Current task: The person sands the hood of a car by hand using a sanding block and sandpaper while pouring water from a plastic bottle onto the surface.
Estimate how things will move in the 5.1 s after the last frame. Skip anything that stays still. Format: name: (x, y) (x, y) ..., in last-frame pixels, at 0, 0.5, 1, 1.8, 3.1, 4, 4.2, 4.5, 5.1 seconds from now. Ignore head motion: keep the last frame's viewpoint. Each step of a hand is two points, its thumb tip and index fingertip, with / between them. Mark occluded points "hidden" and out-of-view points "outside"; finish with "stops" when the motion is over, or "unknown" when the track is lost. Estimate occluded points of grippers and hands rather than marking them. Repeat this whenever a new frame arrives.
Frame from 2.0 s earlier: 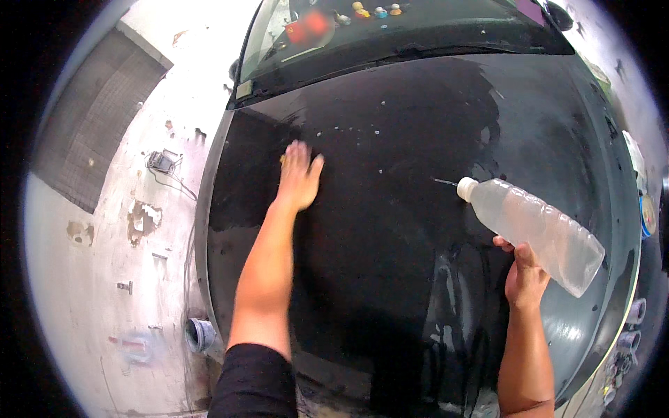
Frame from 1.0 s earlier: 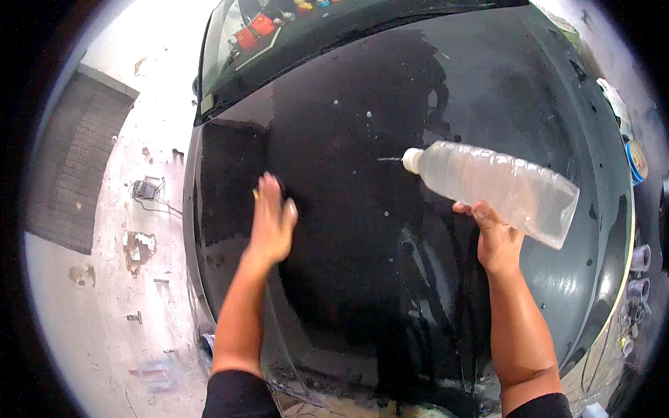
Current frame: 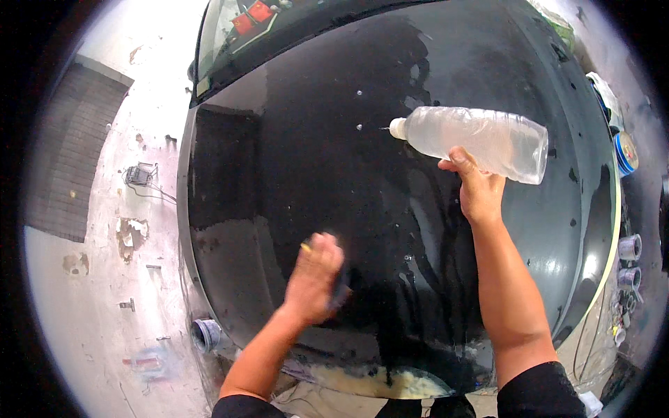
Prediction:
clear plastic water bottle: (476, 140) (466, 134) (465, 131) (512, 229) (505, 225) (509, 208) (518, 203) (470, 203) (389, 218)
sanding block wrapped in sandpaper: (327, 272) (374, 321) (373, 296) (365, 352) (397, 325) (313, 300) (304, 347) (281, 331) (273, 357)
left hand: (338, 283)/(336, 247) (374, 324)/(382, 295) (389, 304)/(378, 266) (380, 357)/(368, 331) (417, 323)/(387, 302) (322, 292)/(288, 286) (318, 335)/(287, 331) (286, 316)/(268, 318) (274, 356)/(260, 349)
right hand: (455, 145)/(460, 130) (450, 141)/(450, 127) (449, 142)/(449, 120) (501, 248)/(506, 213) (504, 243)/(503, 205) (519, 221)/(512, 191) (529, 216)/(519, 186) (481, 218)/(474, 185) (399, 229)/(391, 199)

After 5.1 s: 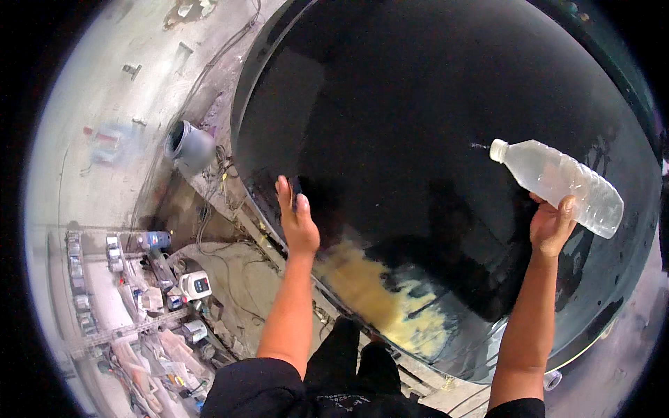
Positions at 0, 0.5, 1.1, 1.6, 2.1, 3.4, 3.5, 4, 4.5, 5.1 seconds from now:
clear plastic water bottle: (561, 184) (558, 182) (557, 180) (556, 181) (559, 184) (569, 163) (567, 165) (572, 171) (563, 167) (576, 179)
sanding block wrapped in sandpaper: (295, 198) (278, 181) (296, 203) (326, 210) (369, 89) outside (441, 0) outside outside (506, 77)
left hand: (301, 197)/(284, 178) (258, 182)/(271, 164) (306, 213)/(302, 193) (336, 223)/(332, 189) (387, 98)/(373, 63) outside (459, 12)/(447, 1) outside outside (505, 77)/(525, 63)
right hand: (570, 199)/(566, 175) (561, 196)/(560, 171) (563, 192)/(559, 169) (563, 195)/(561, 171) (566, 200)/(564, 175) (558, 159)/(567, 160) (557, 160)/(566, 164) (566, 158)/(575, 167) (536, 146)/(572, 159) (560, 158)/(583, 178)

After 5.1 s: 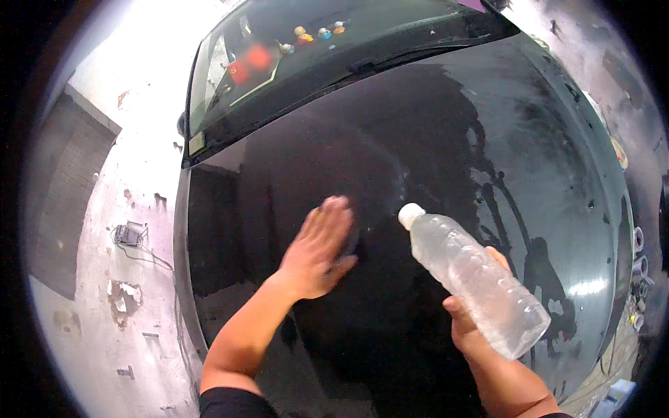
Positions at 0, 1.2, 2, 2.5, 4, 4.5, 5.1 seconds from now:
clear plastic water bottle: (476, 282) (513, 243) (586, 360) (593, 364) (618, 270) (601, 241) (589, 246)
sanding block wrapped in sandpaper: (337, 236) (374, 395) outside (441, 417) (539, 392) (556, 380) outside
left hand: (337, 235)/(333, 196) (386, 389)/(363, 370) (401, 410)/(370, 399) (457, 406)/(438, 396) (541, 374)/(519, 394) (561, 366)/(540, 391) outside
right hand: (439, 306)/(483, 251) (515, 252)/(495, 235) (588, 373)/(596, 344) (590, 380)/(600, 351) (622, 284)/(616, 258) (606, 250)/(596, 233) (596, 253)/(581, 241)

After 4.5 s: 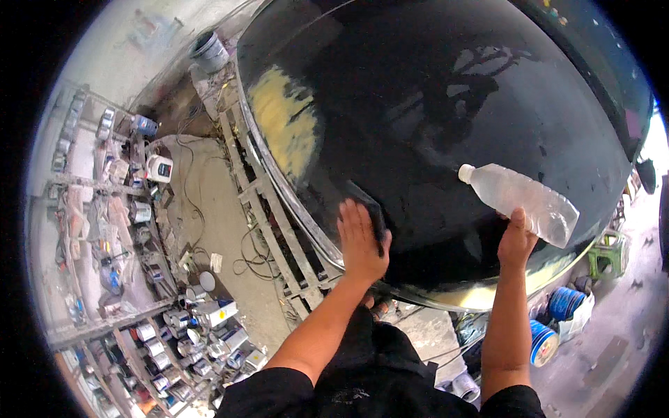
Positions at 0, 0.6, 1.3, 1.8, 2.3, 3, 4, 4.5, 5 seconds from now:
clear plastic water bottle: (522, 202) (515, 169) (494, 212) (534, 162) (523, 148) (520, 148) (514, 148) (522, 147) (522, 150)
sanding block wrapped in sandpaper: (368, 216) (329, 141) (391, 206) (319, 245) (386, 247) (321, 207) (324, 204) (395, 234) (412, 234)
left hand: (385, 218)/(357, 193) (304, 164)/(320, 139) (403, 195)/(400, 176) (334, 242)/(325, 219) (395, 238)/(359, 223) (336, 199)/(302, 201) (347, 195)/(310, 202) (402, 220)/(362, 222) (419, 218)/(375, 216)
right hand: (518, 208)/(525, 197) (513, 179)/(515, 161) (476, 236)/(488, 197) (526, 174)/(531, 152) (524, 158)/(521, 143) stops

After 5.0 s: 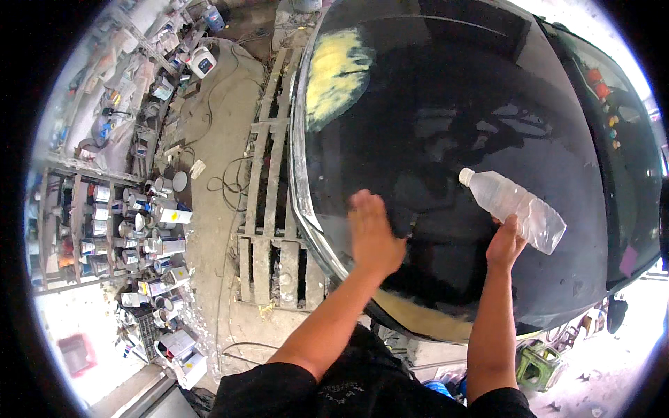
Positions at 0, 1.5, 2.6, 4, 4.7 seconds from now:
clear plastic water bottle: (515, 209) (556, 256) (559, 258) (557, 255) (558, 250)
sanding block wrapped in sandpaper: (379, 225) (385, 244) (472, 249) (378, 181) (424, 215)
left hand: (393, 215)/(357, 190) (383, 257)/(407, 219) (468, 261)/(494, 231) (393, 180)/(355, 167) (436, 221)/(428, 182)
right hand: (511, 215)/(518, 203) (559, 265)/(563, 254) (565, 266)/(569, 252) (562, 265)/(565, 250) (558, 258)/(562, 247)

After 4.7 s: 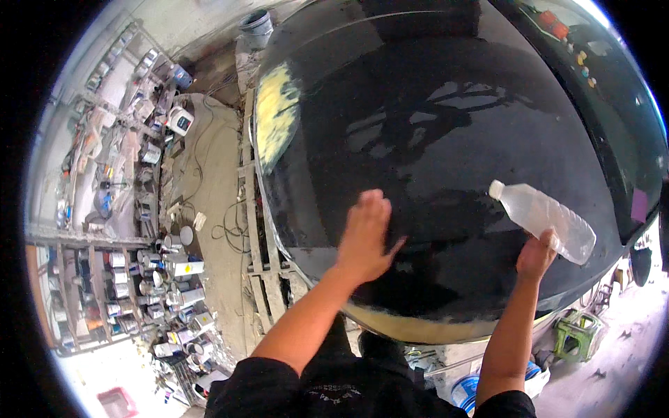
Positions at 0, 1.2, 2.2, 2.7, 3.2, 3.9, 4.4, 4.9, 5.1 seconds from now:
clear plastic water bottle: (546, 220) (526, 161) (525, 166) (524, 165) (523, 163) (525, 164) (532, 165) (533, 167) (526, 165)
sanding block wrapped in sandpaper: (377, 226) (334, 111) (334, 111) (323, 124) (312, 106) (316, 224) (313, 189) (303, 193) (265, 180)
left hand: (391, 228)/(374, 193) (353, 118)/(330, 101) (348, 123)/(328, 100) (337, 133)/(316, 111) (308, 110)/(316, 101) (321, 233)/(322, 203) (332, 195)/(312, 167) (317, 191)/(292, 172) (279, 166)/(256, 168)
right hand: (546, 230)/(551, 215) (527, 164)/(528, 158) (527, 171)/(532, 165) (532, 170)/(534, 161) (528, 169)/(531, 160) (531, 168)/(534, 160) (538, 170)/(539, 161) (539, 171)/(541, 161) (535, 168)/(536, 159)

